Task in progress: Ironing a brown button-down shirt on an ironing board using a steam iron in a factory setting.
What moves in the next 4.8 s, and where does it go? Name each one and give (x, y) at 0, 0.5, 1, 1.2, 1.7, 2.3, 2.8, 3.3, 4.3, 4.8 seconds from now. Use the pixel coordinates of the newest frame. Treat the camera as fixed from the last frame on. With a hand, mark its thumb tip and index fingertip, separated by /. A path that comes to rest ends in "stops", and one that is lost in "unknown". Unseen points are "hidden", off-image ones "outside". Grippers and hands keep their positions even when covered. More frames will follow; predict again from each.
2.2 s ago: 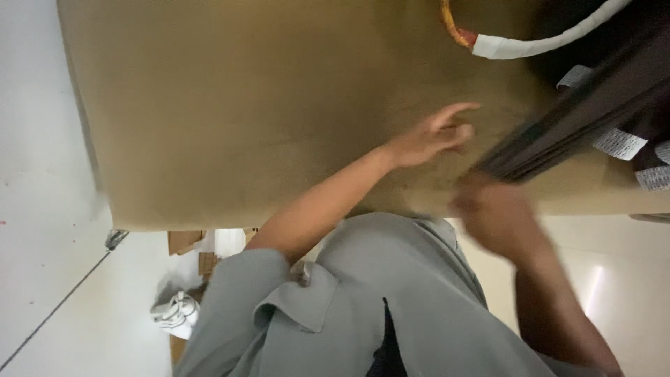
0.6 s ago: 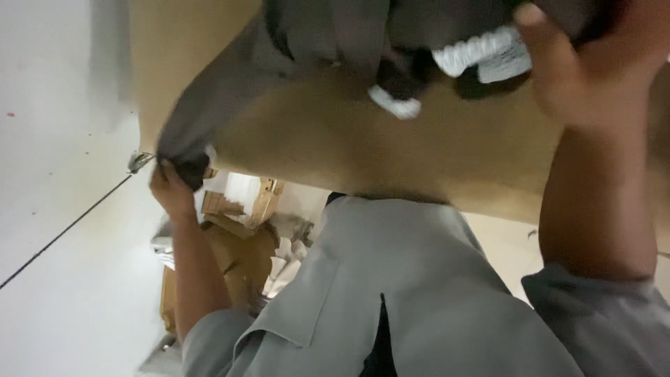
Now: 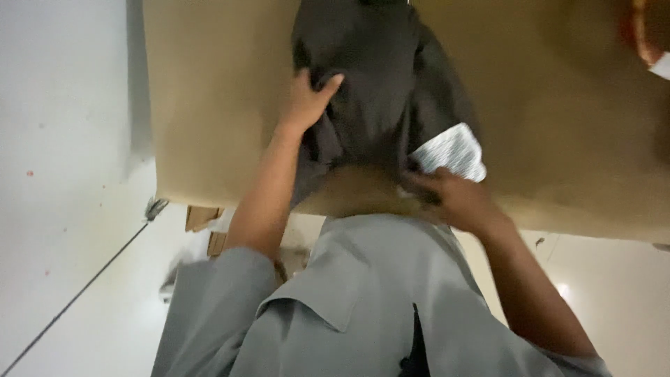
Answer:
brown button-down shirt with white piping: (372, 94) (386, 119) (374, 137) (374, 146) (301, 161) (264, 219) (298, 270) (250, 338) (245, 334) (265, 136)
left hand: (341, 78)/(317, 68) (331, 185)/(326, 187) (333, 172)/(310, 166) (298, 185)/(296, 168) (188, 238)/(195, 225) outside outside outside outside (231, 75)/(223, 56)
right hand: (420, 209)/(404, 174) (444, 105)/(469, 62) (397, 228)/(402, 214) (404, 180)/(409, 152) (364, 174)/(362, 149) (201, 290)/(189, 260) (269, 336)/(243, 321) outside/(214, 375) (477, 189)/(471, 189) (590, 85)/(592, 81)

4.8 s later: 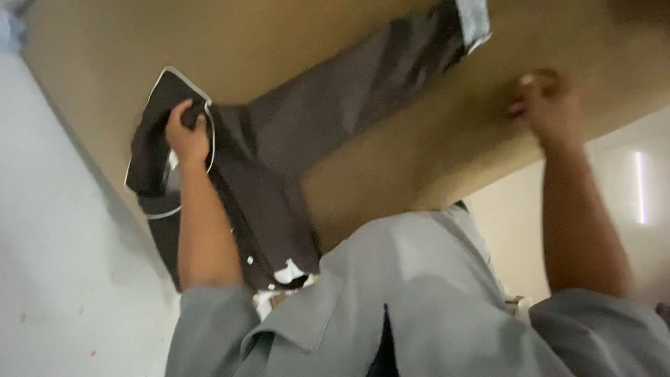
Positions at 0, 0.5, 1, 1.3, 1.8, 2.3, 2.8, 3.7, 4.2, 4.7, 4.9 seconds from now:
brown button-down shirt with white piping: (256, 168) (274, 154) (269, 109) (287, 118) (297, 83) (298, 100) (279, 111) (279, 111) (278, 110) (272, 124) (271, 123)
left hand: (201, 118)/(192, 103) (234, 83)/(231, 78) (327, 107)/(325, 104) (479, 118)/(495, 116) (497, 118)/(497, 109) (487, 99)/(498, 86) (327, 143)/(324, 127) (324, 143)/(321, 126) (326, 142)/(321, 125) (326, 148)/(328, 149) (320, 149)/(322, 146)
right hand: (530, 77)/(534, 73) (522, 124)/(528, 128) (514, 129)/(512, 114) (496, 115)/(504, 113) (479, 128)/(500, 117) (505, 112)/(514, 110) (464, 131)/(496, 121) (474, 117)/(482, 118) (485, 120)/(483, 134) (492, 124)/(497, 130) (492, 126)/(496, 132)

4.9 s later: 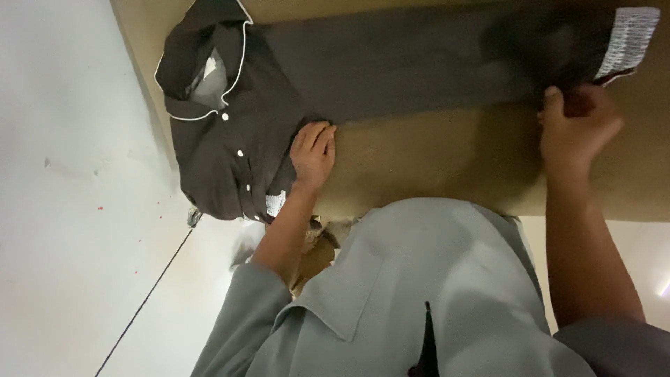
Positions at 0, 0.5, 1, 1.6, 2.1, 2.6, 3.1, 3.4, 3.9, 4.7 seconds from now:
brown button-down shirt with white piping: (277, 99) (280, 98) (283, 99) (286, 103) (281, 102) (275, 113) (267, 123) (269, 109) (289, 105) (262, 116)
black steam iron: hidden hidden hidden hidden hidden hidden (498, 80) (356, 112) (485, 52) (305, 51)
left hand: (330, 132)/(332, 128) (330, 135)/(335, 118) (312, 132)/(334, 122) (318, 134)/(338, 120) (314, 130)/(338, 118) (313, 124)/(336, 114) (312, 129)/(330, 116) (292, 138)/(302, 124) (276, 17)/(270, 15) (230, 96)/(238, 92)
right hand: (555, 86)/(561, 95) (554, 88)/(560, 94) (559, 90)/(562, 98) (488, 90)/(491, 80) outside outside (470, 98)/(499, 76) (333, 129)/(359, 110) (470, 23)/(492, 24) (272, 48)/(288, 17)

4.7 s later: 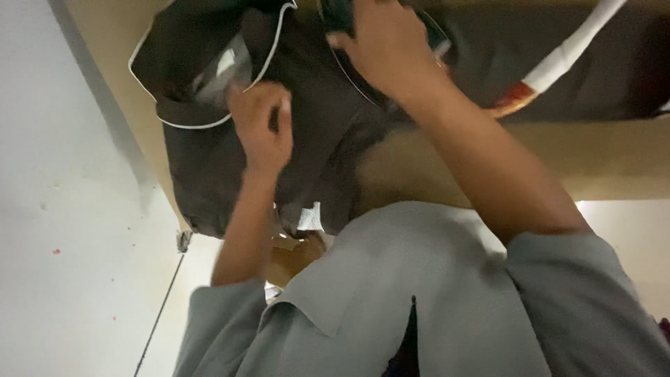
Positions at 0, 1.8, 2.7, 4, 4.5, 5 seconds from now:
brown button-down shirt with white piping: (314, 126) (314, 126) (660, 187) outside outside outside
left hand: (283, 103)/(286, 96) (380, 164)/(347, 143) (404, 196)/(385, 169) (352, 176)/(331, 157) (364, 153)/(328, 132) (365, 128)/(311, 96)
right hand: (333, 41)/(355, 3) outside outside outside unknown

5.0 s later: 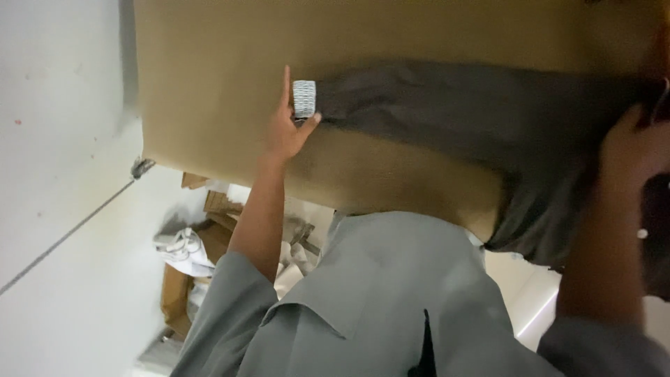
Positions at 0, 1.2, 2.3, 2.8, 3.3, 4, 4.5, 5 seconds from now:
brown button-down shirt with white piping: (560, 162) (583, 149) (629, 144) (556, 138) (503, 140) (442, 143) stops
black steam iron: hidden hidden hidden outside (435, 143) (332, 127) (531, 131) (309, 108)
left hand: (320, 111)/(284, 69) (309, 111)/(283, 79) (297, 108)/(290, 92) (298, 110)/(283, 95) unknown
right hand: (641, 106)/(664, 88) (484, 133)/(514, 99) (512, 161)/(507, 161) (660, 22)/(661, 30) (416, 161)/(448, 139) (316, 137)/(339, 117) (548, 98)/(560, 108) (296, 119)/(321, 101)

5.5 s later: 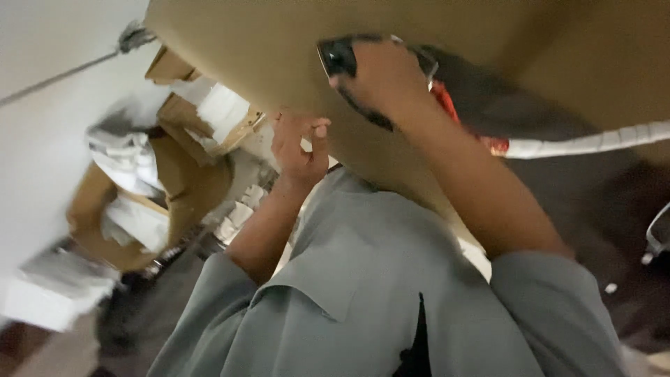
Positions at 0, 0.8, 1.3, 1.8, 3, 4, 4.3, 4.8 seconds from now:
brown button-down shirt with white piping: (586, 194) (593, 225) (625, 263) (648, 245) (484, 192) (454, 175) (480, 190) (462, 196)
black steam iron: (372, 79) (462, 158) (549, 148) hidden hidden hidden hidden hidden
left hand: (322, 132)/(325, 128) (399, 78)/(405, 65) (418, 131)/(429, 123) (484, 110)/(483, 100) (387, 181)/(381, 170) (370, 79)/(364, 65) (371, 144)/(359, 153) (372, 171)/(345, 150)
right hand: (338, 80)/(359, 71) (423, 160)/(430, 152) (516, 143)/(536, 141) (666, 86)/outside (594, 242)/(634, 253) unknown

